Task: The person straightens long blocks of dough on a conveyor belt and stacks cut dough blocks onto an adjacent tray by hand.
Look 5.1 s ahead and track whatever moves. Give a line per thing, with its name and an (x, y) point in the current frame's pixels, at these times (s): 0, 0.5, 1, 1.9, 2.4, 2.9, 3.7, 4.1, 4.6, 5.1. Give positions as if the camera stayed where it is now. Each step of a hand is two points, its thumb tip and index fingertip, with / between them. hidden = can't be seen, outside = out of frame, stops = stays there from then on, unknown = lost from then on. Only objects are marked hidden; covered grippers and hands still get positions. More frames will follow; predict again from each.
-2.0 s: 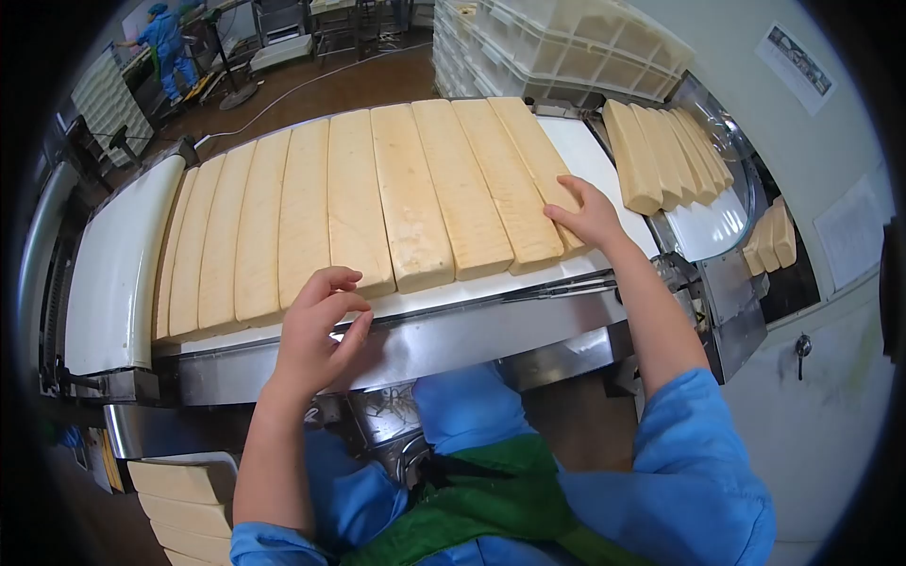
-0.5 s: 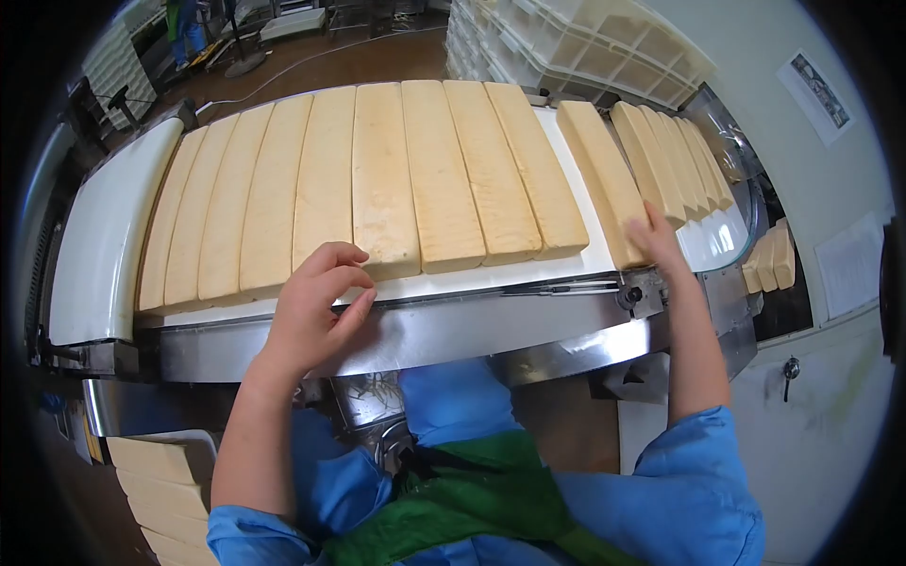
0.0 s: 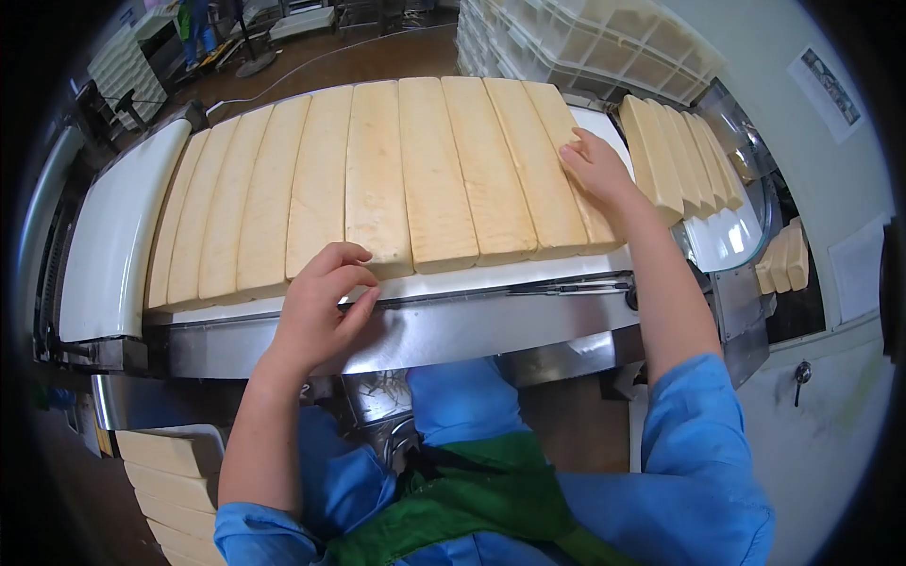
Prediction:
dough block with three holes: (573, 167) (575, 168) (566, 170) (405, 151) stops
long dough block: (650, 156) (650, 156) (650, 156) (639, 142) (641, 181) (636, 182) (450, 146) stops
long dough block: hidden hidden (666, 164) (666, 164) (666, 164) (666, 164) (643, 168) (627, 176) (615, 184) (605, 185)
left hand: (373, 291)/(370, 283) (363, 304)/(362, 295) (384, 300)/(379, 290) (373, 302)/(369, 292) (366, 291)/(365, 283) (363, 301)/(361, 292) (375, 295)/(372, 286) (361, 323)/(353, 309) (361, 325)/(347, 313) (353, 310)/(343, 299)
right hand: (566, 148)/(579, 129) (589, 147)/(589, 149) (564, 214)/(583, 186) (589, 150)/(590, 143) (668, 238)/(675, 206) (669, 207)/(663, 208) (640, 211)/(663, 203) (652, 230)/(664, 209) (640, 214)/(637, 211) (651, 205)/(666, 180)

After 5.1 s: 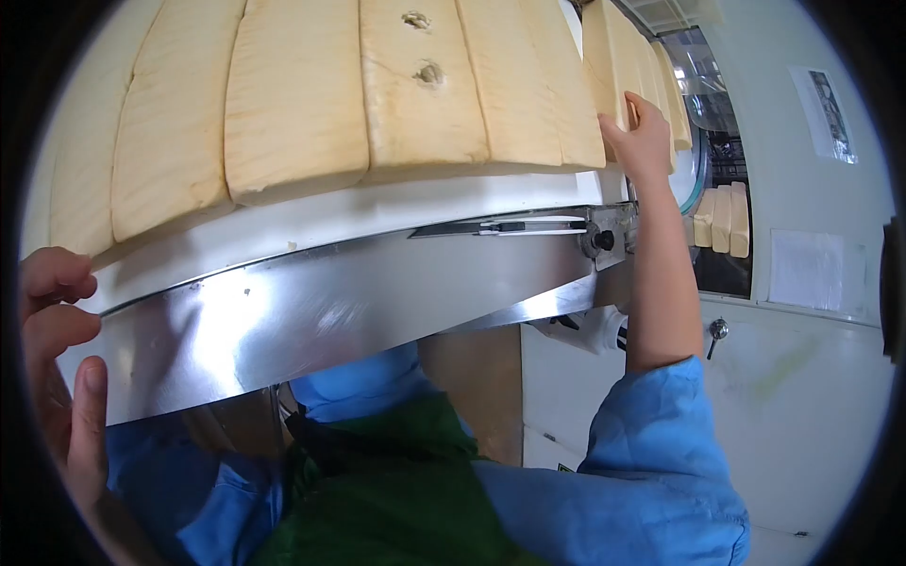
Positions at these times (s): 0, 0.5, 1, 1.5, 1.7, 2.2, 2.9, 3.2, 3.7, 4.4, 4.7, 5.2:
long dough block: (612, 71) (605, 96) outside hidden hidden hidden hidden hidden outside outside outside hidden
left hand: (96, 350)/(82, 331) (111, 358)/(94, 329) (56, 322)/(44, 244) unknown
right hand: (603, 118)/(630, 93) (612, 145)/(640, 121) (644, 145)/(545, 71) unknown

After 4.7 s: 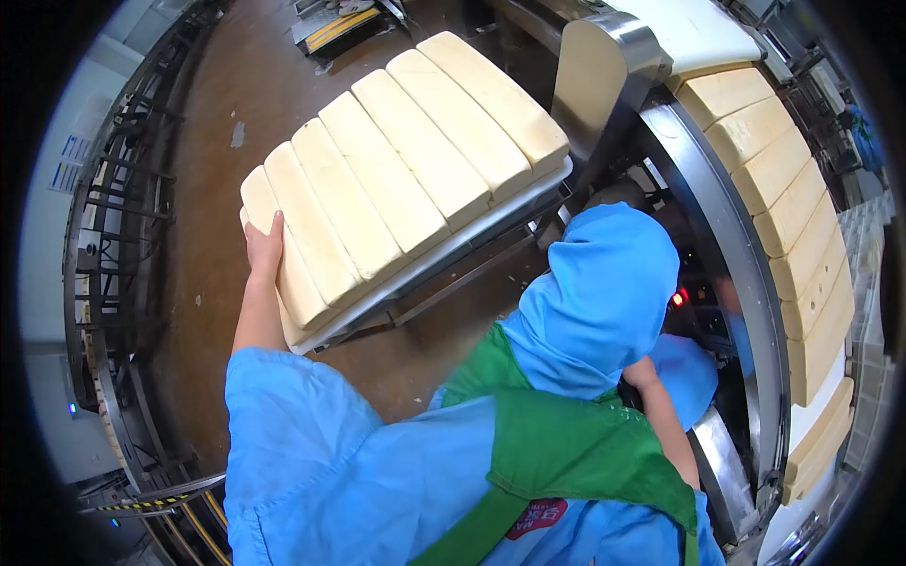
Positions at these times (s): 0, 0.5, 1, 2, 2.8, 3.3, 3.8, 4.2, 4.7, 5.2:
long dough block: hidden hidden hidden (817, 403) (821, 335) stops
long dough block: hidden hidden hidden (822, 441) (820, 434) (833, 391) (833, 359) stops
long dough block: hidden hidden hidden (833, 451) (833, 451) (833, 451) (821, 456) (813, 465) (829, 390) (833, 379)
left hand: (279, 213)/(256, 220) (433, 250)/(417, 195) (415, 253)/(410, 195) (772, 293)/(791, 291) (783, 310)/(801, 308) (787, 320)/(807, 317) (785, 319)/(807, 315) (784, 317)/(806, 312) stops
right hand: (614, 353)/(617, 338) (613, 356)/(616, 345) (611, 360)/(613, 348) (798, 419)/(813, 422) (799, 466)/(794, 473) (802, 416)/(815, 403) (797, 482)/(795, 496) (799, 476)/(802, 485) (803, 411)/(816, 407) (763, 398)/(782, 384)

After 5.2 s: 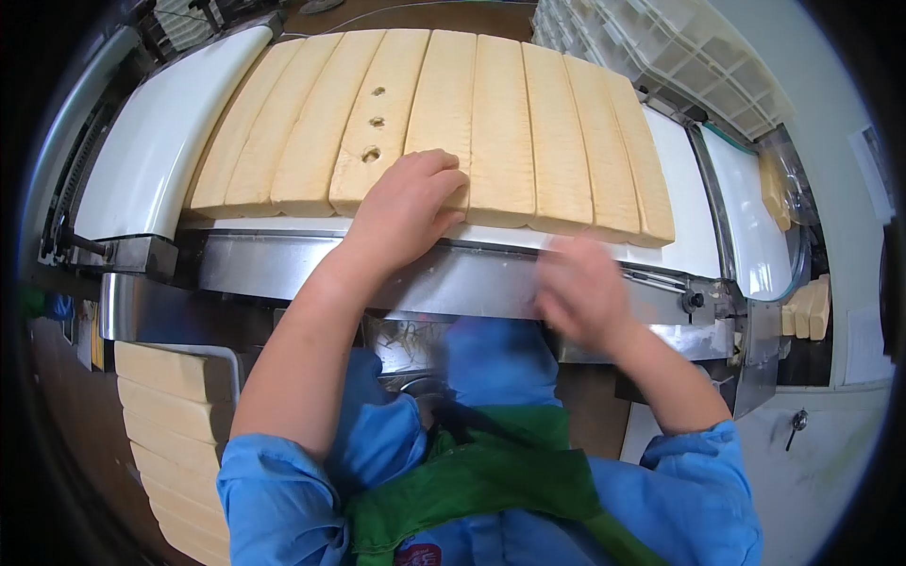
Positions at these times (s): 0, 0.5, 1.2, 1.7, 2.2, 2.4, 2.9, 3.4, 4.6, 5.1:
left hand: (453, 214)/(461, 180) (395, 242)/(392, 234) (325, 244)/(321, 245) (264, 230)/(249, 248) (288, 245)/(269, 228) (391, 275)/(357, 242) (498, 301)/(509, 266) (475, 291)/(475, 274) (493, 288)/(490, 269) (469, 294)/(457, 285)
right hand: (547, 299)/(544, 268) (514, 404)/(487, 393) (513, 398)/(487, 391) (517, 400)/(494, 392) (521, 400)/(499, 392) (521, 400)/(500, 392) (519, 393)/(506, 379) (669, 288)/(672, 278) (544, 319)/(532, 277) (541, 325)/(519, 290)

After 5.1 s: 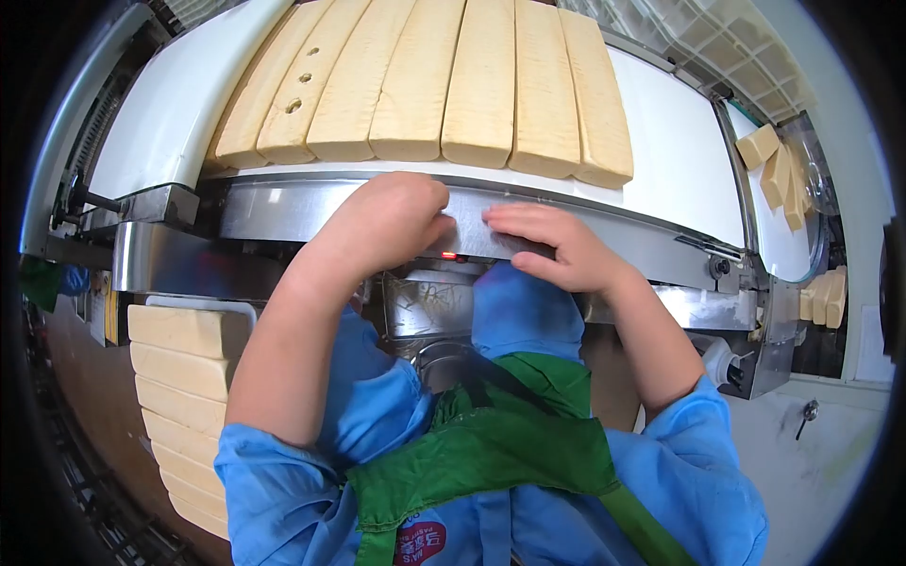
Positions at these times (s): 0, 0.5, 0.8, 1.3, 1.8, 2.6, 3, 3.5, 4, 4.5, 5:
long dough block: (757, 146) (757, 146) (757, 146) (757, 146) (757, 146) (757, 146) (777, 119) (775, 132) (698, 101) stops
long dough block: (776, 177) (776, 177) (776, 177) (776, 177) (776, 177) (776, 177) (776, 177) (776, 177) (773, 135) (587, 72) (587, 72)
long dough block: hidden hidden hidden hidden (785, 171) (785, 171) (785, 171) (785, 171) (785, 171) (766, 155) (744, 163)
left hand: (440, 224)/(430, 216) (515, 258)/(535, 234) (459, 190)/(468, 177) (474, 207)/(487, 192) (559, 335)/(607, 286) (522, 197)/(548, 159) (537, 187)/(564, 149) (532, 177)/(554, 131) (526, 172)/(542, 125) (523, 165)/(523, 128) (517, 163)/(523, 115)
right hand: (516, 259)/(494, 223) (550, 256)/(540, 216) (516, 262)/(491, 222) (466, 291)/(458, 249) (561, 223)/(488, 210) (690, 113)/(696, 97) (734, 184)/(748, 180) (722, 181)/(720, 183) (749, 188)/(740, 198) (754, 179)/(766, 194) (731, 180)/(740, 165)

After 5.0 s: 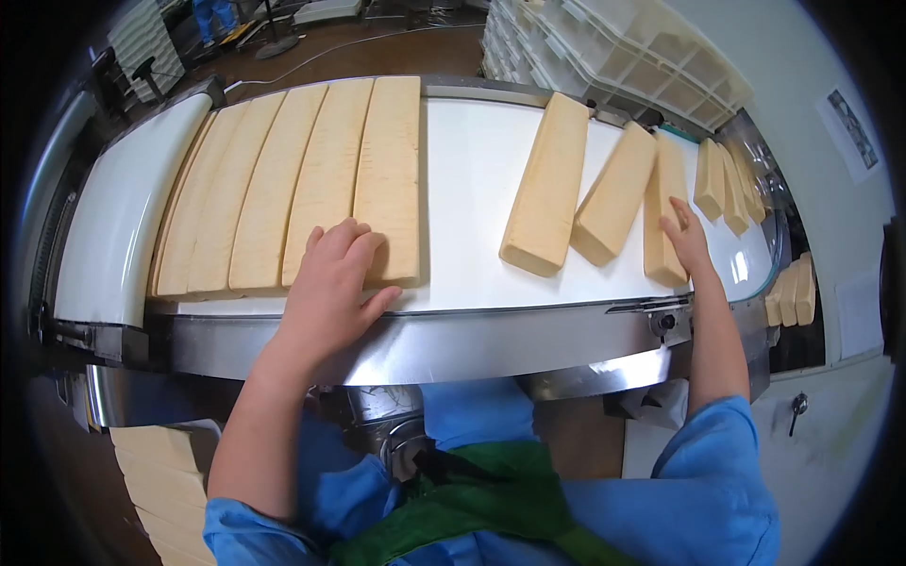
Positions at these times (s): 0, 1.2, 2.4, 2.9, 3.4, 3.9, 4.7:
long dough block: (665, 207) (529, 180) (459, 174) stops
long dough block: (709, 177) (709, 177) (674, 200) (534, 177) (518, 175) stops
long dough block: (732, 191) (732, 191) (732, 191) (732, 191) (690, 171) (673, 204) (465, 194)
left hand: (385, 291)/(379, 241) (399, 283)/(394, 229) (403, 284)/(399, 230) (404, 283)/(401, 227) (390, 286)/(388, 227) (389, 288)/(377, 232) (335, 304)/(317, 282)
right hand: (660, 218)/(670, 197) (560, 206)/(565, 186) (663, 222)/(681, 206) (552, 222)/(559, 196) (677, 190)/(696, 192) (662, 222)/(682, 206) (457, 480)/(435, 464)

